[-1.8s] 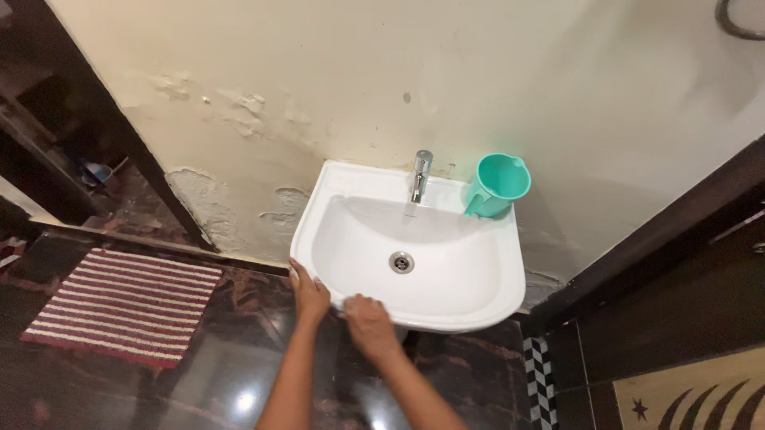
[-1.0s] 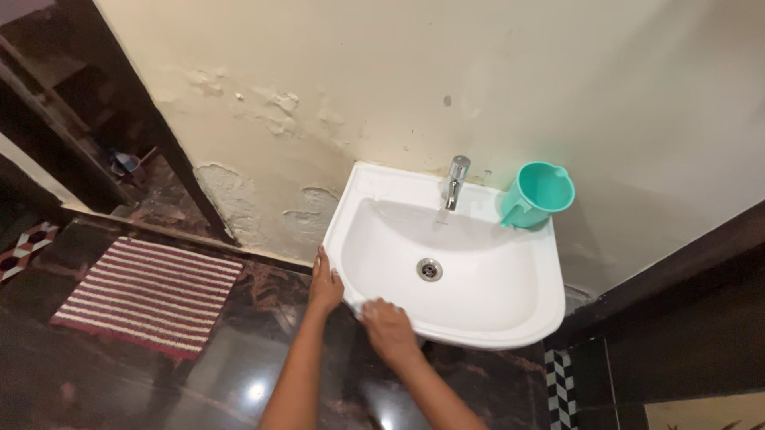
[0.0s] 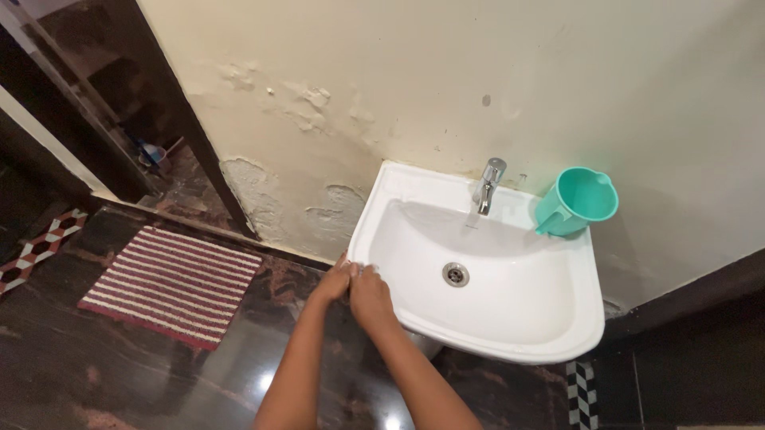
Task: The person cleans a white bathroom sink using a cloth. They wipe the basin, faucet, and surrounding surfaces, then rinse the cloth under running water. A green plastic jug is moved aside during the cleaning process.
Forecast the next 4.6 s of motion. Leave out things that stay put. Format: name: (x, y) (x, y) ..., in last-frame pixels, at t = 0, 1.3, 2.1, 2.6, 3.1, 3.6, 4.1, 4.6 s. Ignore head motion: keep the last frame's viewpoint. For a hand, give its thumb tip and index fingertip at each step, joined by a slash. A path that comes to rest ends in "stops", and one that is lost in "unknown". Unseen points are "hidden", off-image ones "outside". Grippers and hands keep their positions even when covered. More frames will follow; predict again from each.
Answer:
soapy blue scrubbing cloth: (360, 270) (403, 324) (369, 269) (371, 256) (378, 222) (378, 229) (383, 192) (391, 205)
left hand: (350, 264)/(347, 251) (356, 273)/(341, 258) (350, 257)/(351, 242) (355, 253)/(353, 236) (360, 241)/(359, 224) (364, 241)/(361, 218) (368, 219)/(373, 202) (375, 219)/(372, 198)
right hand: (358, 284)/(358, 270) (406, 335)/(406, 314) (372, 287)/(363, 265) (373, 274)/(366, 262) (381, 240)/(375, 228) (376, 247)/(373, 241) (376, 205)/(379, 195) (383, 220)/(386, 208)

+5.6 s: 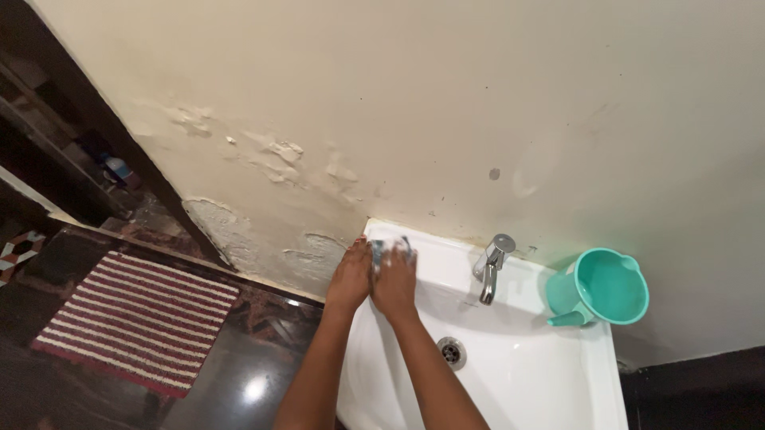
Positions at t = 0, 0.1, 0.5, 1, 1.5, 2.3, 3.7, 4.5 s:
soapy blue scrubbing cloth: (390, 251) (395, 265) (393, 240) (422, 253) (435, 271) (390, 241) (410, 262) (419, 302)
left hand: (367, 264)/(369, 243) (366, 269)/(372, 244) (369, 264)/(374, 242) (367, 266)/(375, 242) (368, 267)/(375, 242) (369, 261)/(371, 237) (383, 280)/(387, 253) (407, 294)/(407, 263)
right hand: (375, 267)/(384, 248) (378, 281)/(392, 262) (383, 262)/(388, 241) (396, 269)/(403, 262) (414, 280)/(434, 268) (376, 263)/(379, 239) (397, 284)/(398, 266) (437, 326)/(420, 305)

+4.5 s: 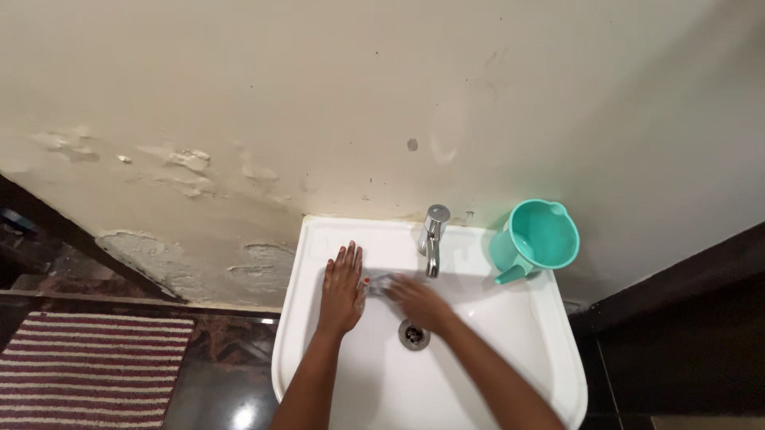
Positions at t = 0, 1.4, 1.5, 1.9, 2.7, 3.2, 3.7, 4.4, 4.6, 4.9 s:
soapy blue scrubbing cloth: (382, 285) (483, 292) (495, 297) (398, 298) (389, 299) (389, 316) (361, 337) (351, 281) (351, 277) (361, 301)
left hand: (364, 280)/(358, 249) (379, 311)/(397, 270) (379, 310)/(399, 270) (375, 306)/(401, 271) (350, 308)/(386, 278) (345, 329)/(351, 296) (341, 306)/(350, 300) (327, 294)/(338, 274) (324, 293)/(334, 269) (327, 288)/(334, 266)
right hand: (404, 305)/(384, 288) (478, 329)/(481, 293) (483, 332)/(492, 298) (406, 331)/(400, 297) (392, 333)/(391, 297) (391, 341)/(391, 328) (366, 364)/(373, 356) (349, 315)/(350, 282) (354, 310)/(355, 281) (359, 325)/(360, 301)

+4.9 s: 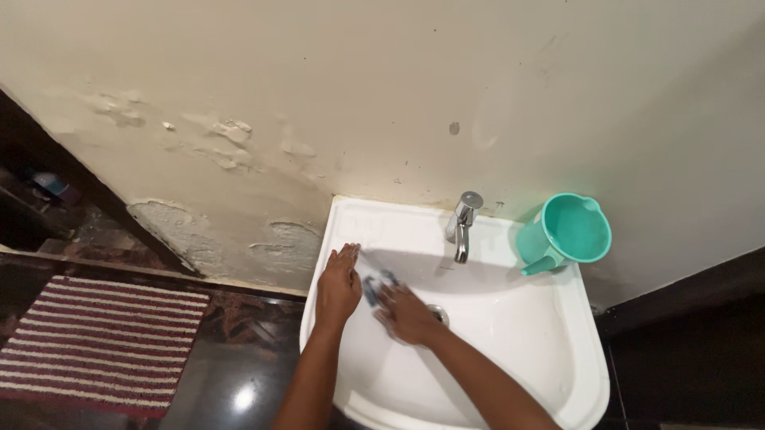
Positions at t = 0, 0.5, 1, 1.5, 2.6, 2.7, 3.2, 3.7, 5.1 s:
soapy blue scrubbing cloth: (380, 289) (353, 333) (370, 346) (390, 344) (414, 338) (433, 362) (463, 313) (475, 326) (506, 306)
left hand: (350, 271)/(358, 251) (354, 264)/(358, 249) (359, 282)/(366, 263) (360, 314)/(372, 300) (383, 360)/(392, 341) (408, 382)/(410, 361) (437, 342)/(445, 313) (444, 358)/(457, 327) (464, 352)/(491, 322)
right hand: (377, 312)/(378, 289) (351, 348)/(344, 334) (371, 371)/(371, 356) (385, 368)/(386, 355) (400, 364)/(403, 350) (421, 385)/(417, 376) (447, 336)/(453, 317) (458, 353)/(469, 335) (501, 341)/(499, 320)

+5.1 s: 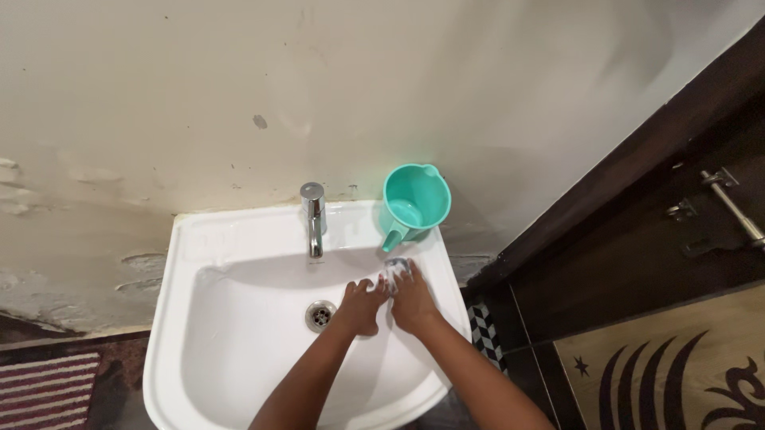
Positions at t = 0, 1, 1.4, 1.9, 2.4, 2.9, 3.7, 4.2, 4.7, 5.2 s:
soapy blue scrubbing cloth: (397, 274) (420, 320) (410, 288) (389, 282) (371, 314) (362, 336) (362, 309) (355, 348) (310, 304) (311, 309)
left hand: (368, 328)/(388, 293) (377, 379)/(402, 352) (373, 343)/(398, 307) (360, 325)/(377, 292) (340, 354)/(353, 325) (325, 376)/(340, 355) (334, 349)/(346, 321) (320, 388)/(331, 371) (293, 333)/(300, 312) (298, 345)/(299, 337)
right hand: (397, 308)/(395, 288) (413, 347)/(420, 337) (402, 316)/(410, 309) (386, 310)/(388, 298) (376, 345)/(369, 330) (382, 364)/(363, 352) (367, 346)/(357, 326) (368, 377)/(363, 368) (316, 344)/(306, 322) (320, 346)/(315, 329)

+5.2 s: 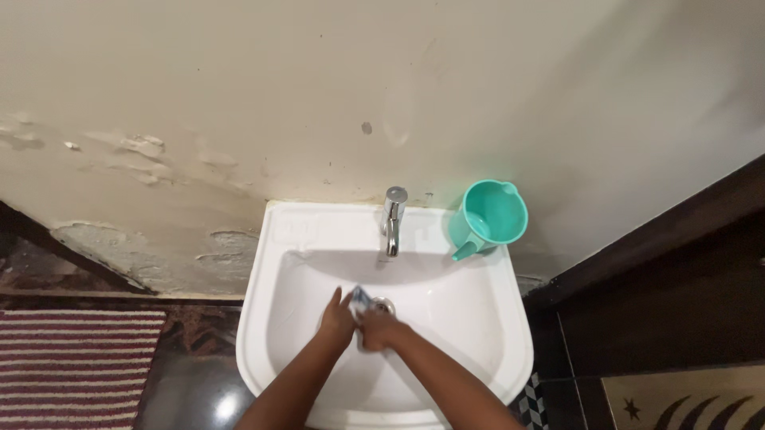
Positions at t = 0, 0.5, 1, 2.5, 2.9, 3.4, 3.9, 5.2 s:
soapy blue scrubbing cloth: (361, 303) (349, 340) (346, 324) (322, 331) (321, 276) (303, 271) (305, 275) (438, 268)
left hand: (344, 336)/(345, 328) (335, 368)/(339, 363) (332, 311)/(339, 312) (321, 378)/(326, 345) (292, 326)/(303, 296) (264, 316)/(279, 286) (275, 302)/(281, 271) (356, 302)/(328, 260)
right hand: (365, 341)/(361, 323) (366, 374)/(357, 368) (359, 369)/(356, 361) (344, 373)/(313, 358) (333, 322)/(312, 295) (315, 312)/(297, 287) (316, 317)/(295, 294) (445, 297)/(438, 275)

